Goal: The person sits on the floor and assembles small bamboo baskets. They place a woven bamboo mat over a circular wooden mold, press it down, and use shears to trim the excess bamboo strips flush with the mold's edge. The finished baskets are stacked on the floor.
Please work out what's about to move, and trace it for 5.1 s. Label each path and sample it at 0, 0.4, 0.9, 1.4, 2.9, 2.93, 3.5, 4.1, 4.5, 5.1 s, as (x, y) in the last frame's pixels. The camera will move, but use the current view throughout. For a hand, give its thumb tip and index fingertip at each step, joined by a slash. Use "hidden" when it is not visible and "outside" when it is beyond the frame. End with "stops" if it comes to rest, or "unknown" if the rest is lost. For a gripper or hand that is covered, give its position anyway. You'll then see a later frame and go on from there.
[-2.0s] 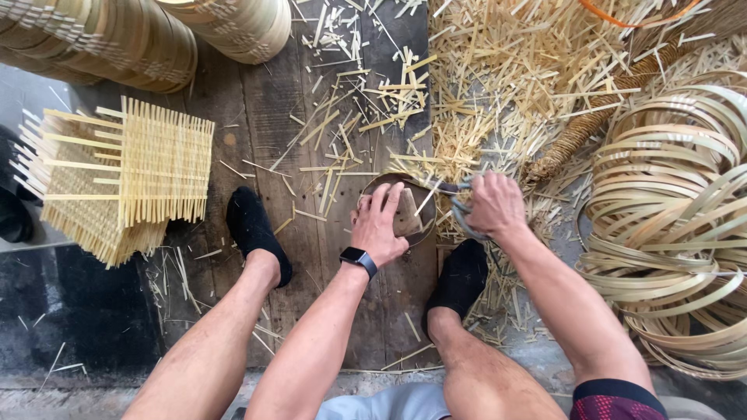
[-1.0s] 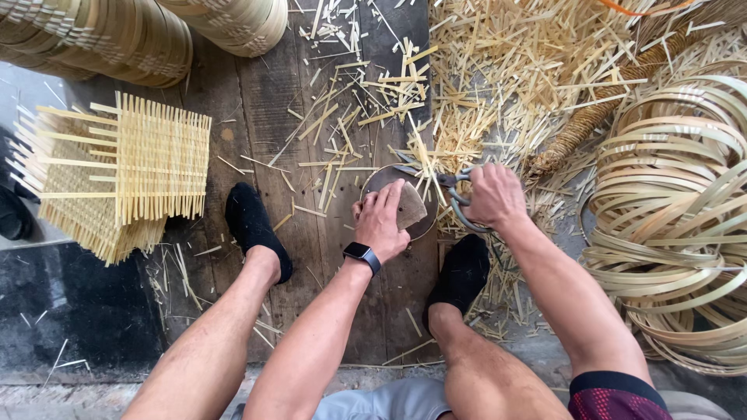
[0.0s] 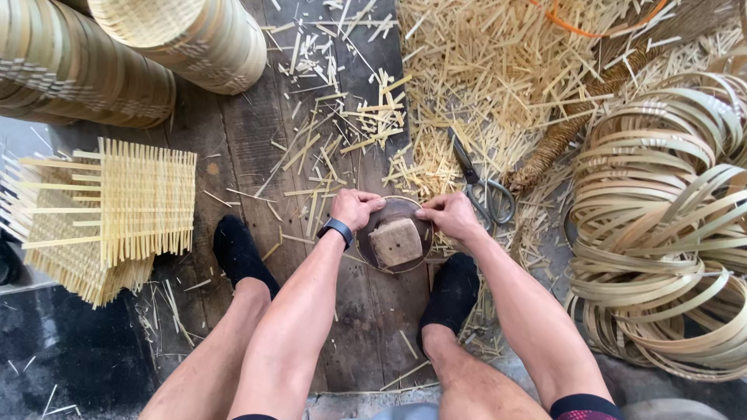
round wooden mold with block handle: (393, 234) (391, 230) (388, 229) (383, 227) (393, 220) (398, 224) (383, 223) (396, 232) (370, 220) (370, 220)
small round woven bamboo basket: (393, 234) (391, 231) (389, 229) (384, 226) (380, 205) (374, 210) (316, 210) (330, 215) (351, 218) (326, 131)
left hand: (381, 204)/(376, 198) (356, 202)/(349, 199) (356, 230)/(351, 229) (378, 255)/(382, 260) (361, 206)/(369, 196) (350, 203)/(361, 197) (264, 196)/(282, 200) (280, 189)/(298, 188) (325, 177)/(326, 173) (316, 176)/(326, 166)
right hand: (419, 214)/(423, 209) (420, 221)/(431, 211) (421, 226)/(423, 229) (417, 245)/(417, 244) (396, 226)/(409, 214) (402, 226)/(410, 215) (402, 235)/(412, 203) (428, 217)/(426, 211) (430, 227)/(420, 226) (420, 238)/(421, 238)

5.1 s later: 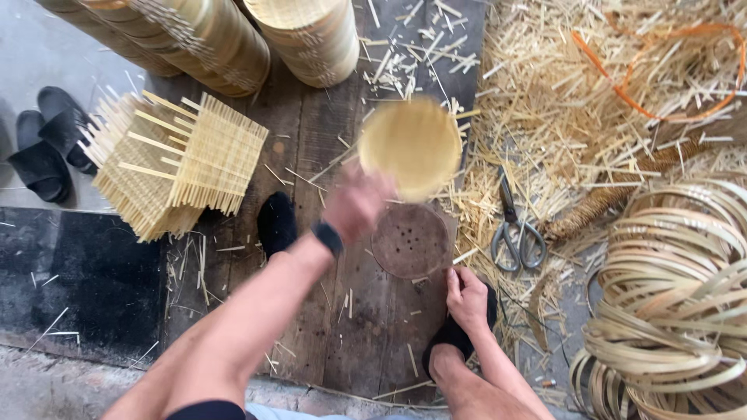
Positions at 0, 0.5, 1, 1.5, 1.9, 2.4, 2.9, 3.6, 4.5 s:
small round woven bamboo basket: (409, 148) outside outside outside outside outside stops
square woven bamboo mat: (217, 155) (217, 155) (217, 155) (217, 155) (217, 155) (217, 155) (247, 171) (417, 232) (411, 228)
left hand: (381, 186)/(393, 179) (298, 23)/(302, 22) (292, 23)/(302, 19) (292, 30)/(300, 21) (292, 41)/(300, 22) (187, 117)/(81, 102) (210, 154)/(204, 149) (386, 211)/(348, 181) (418, 263)/(397, 266)
right hand: (451, 270)/(451, 271) (446, 274)/(448, 275) (446, 274)/(447, 273) (447, 273)/(448, 272) (446, 274)/(448, 272) (447, 279)/(449, 276) (468, 261)/(472, 253) (447, 238)/(460, 233) (447, 237)/(455, 232)

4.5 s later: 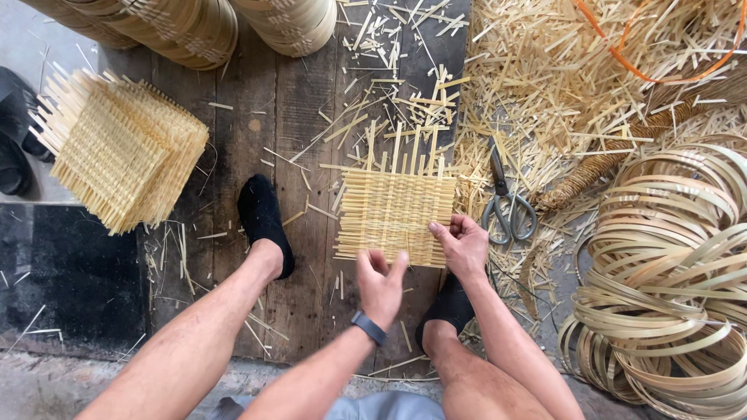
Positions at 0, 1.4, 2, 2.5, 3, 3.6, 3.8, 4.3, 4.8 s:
bamboo rim hoop: hidden outside (711, 270) (572, 295) (521, 263) (473, 370) (464, 363) (414, 232) (414, 257)
bamboo rim hoop: hidden hidden (669, 234) (577, 247) outside outside stops
left hand: (404, 254)/(383, 258) (418, 285)/(417, 285) (487, 262)/(490, 253) (513, 296)/(524, 281) (443, 287)/(451, 283) (435, 228)/(501, 266) (419, 226)/(451, 282) (343, 202)/(364, 217) (363, 194)/(360, 224)
right hand: (433, 226)/(441, 219) outside (703, 333)/(678, 330) (631, 378)/(635, 373) (745, 345)/outside (461, 323)/(463, 314) (438, 296)/(434, 284) (507, 205)/(466, 207) (475, 212)/(481, 252)

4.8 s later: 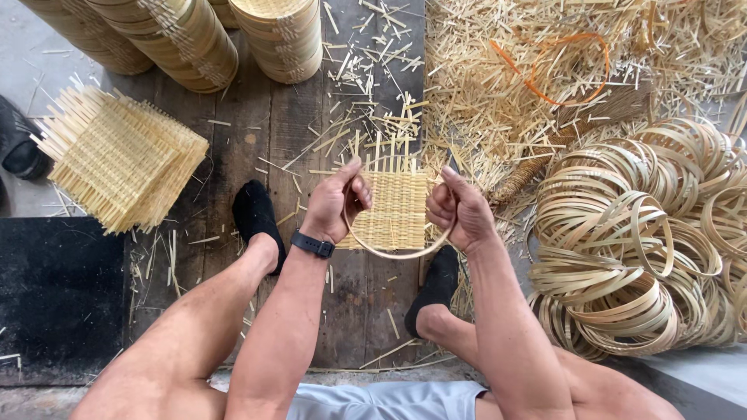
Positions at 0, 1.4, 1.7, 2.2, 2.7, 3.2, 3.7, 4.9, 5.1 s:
bamboo rim hoop: (400, 210) (378, 202) (378, 204) (380, 205) (378, 207) (383, 202) (384, 204) (379, 206) (386, 205)
left hand: (354, 159)/(352, 185) (347, 198)/(342, 190) (345, 204)/(340, 197) (346, 206)/(339, 199) (344, 203)/(337, 201) (381, 174)/(375, 164) (382, 170)/(376, 168) (375, 170)/(374, 167) (371, 168)/(357, 154)
right hand: (447, 167)/(454, 199) (412, 198)/(418, 195) (412, 198)/(418, 195) (413, 200)/(418, 197) (411, 202)/(415, 198) (376, 234)/(377, 245) (382, 240)/(380, 250) (388, 158)/(384, 158) (368, 159)/(374, 166)

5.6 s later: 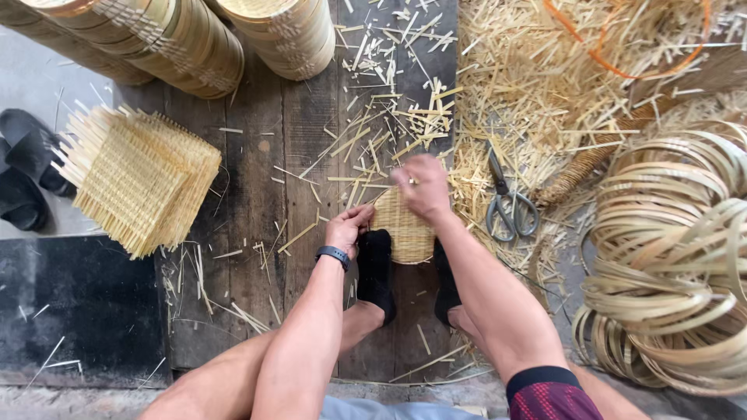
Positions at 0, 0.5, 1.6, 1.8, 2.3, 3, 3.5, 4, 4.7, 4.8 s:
large metal shears: (503, 194) (503, 194) (503, 194) (503, 194) (503, 194) (494, 224) (469, 219) (466, 215) (470, 211) (462, 207)
round wooden mold with block handle: hidden (413, 205) (414, 223) (420, 226) (423, 223) (420, 218) stops
square woven bamboo mat: (404, 226) (391, 195) (411, 224) (418, 227) (419, 225) (417, 215) stops
bamboo rim hoop: (404, 226) (399, 200) (414, 223) (420, 226) (423, 223) (420, 218) stops
left hand: (369, 209)/(369, 207) (331, 213)/(329, 211) (336, 219)/(335, 213) (343, 216)/(341, 209) (390, 222)/(384, 212) (429, 244)/(419, 201) (428, 245)/(419, 201) (420, 250)/(424, 205) (419, 249)/(433, 214) (418, 252)/(433, 216)
right hand: (393, 175)/(403, 175) (412, 227)/(409, 210) (402, 245)/(425, 194) (400, 245)/(423, 193) (412, 238)/(437, 192) (487, 254)/(498, 247) (478, 234)/(500, 229) (485, 222)/(498, 218) (476, 223)/(500, 215) (467, 221)/(490, 209)

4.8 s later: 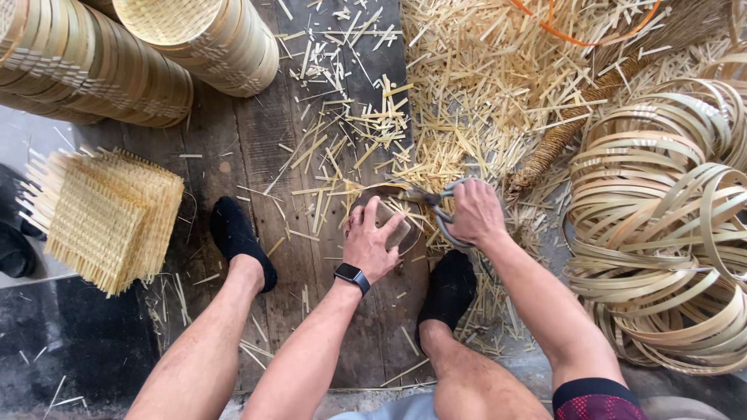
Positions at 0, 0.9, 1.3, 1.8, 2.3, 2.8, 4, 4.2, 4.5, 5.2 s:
large metal shears: (434, 199) (441, 203) (443, 204) (438, 200) (435, 202) (434, 199) (439, 199) (456, 189) (484, 199) (515, 130)
round wooden mold with block handle: (386, 220) (383, 223) (382, 221) (377, 220) (375, 219) (370, 218) (375, 218) (374, 219) (381, 223) (378, 227)
square woven bamboo mat: (386, 219) (383, 222) (382, 221) (377, 220) (375, 219) (370, 218) (375, 218) (374, 219) (381, 223) (378, 227)
bamboo rim hoop: (386, 220) (383, 223) (382, 221) (377, 220) (375, 219) (370, 218) (375, 218) (374, 219) (381, 223) (378, 227)
heap of bamboo offcuts: (481, 96) (481, 96) (481, 96) (481, 96) (481, 96) (481, 96) (481, 96) (481, 96) (481, 96) (511, 46)
left hand: (394, 251)/(403, 215) (400, 240)/(368, 194) (387, 247)/(382, 195) (396, 233)/(359, 198) (393, 242)/(374, 199) (398, 232)/(354, 193) (386, 254)/(397, 204) (389, 240)/(377, 191) (358, 203)/(345, 195) (359, 217)/(350, 194)
right hand: (444, 211)/(465, 196) (462, 211)/(474, 200) (465, 204)/(479, 201) (464, 204)/(474, 199) (454, 206)/(469, 199) (457, 203)/(470, 197) (467, 204)/(475, 202) (466, 209)/(486, 204) (475, 222)/(496, 227) (507, 154)/(523, 165)

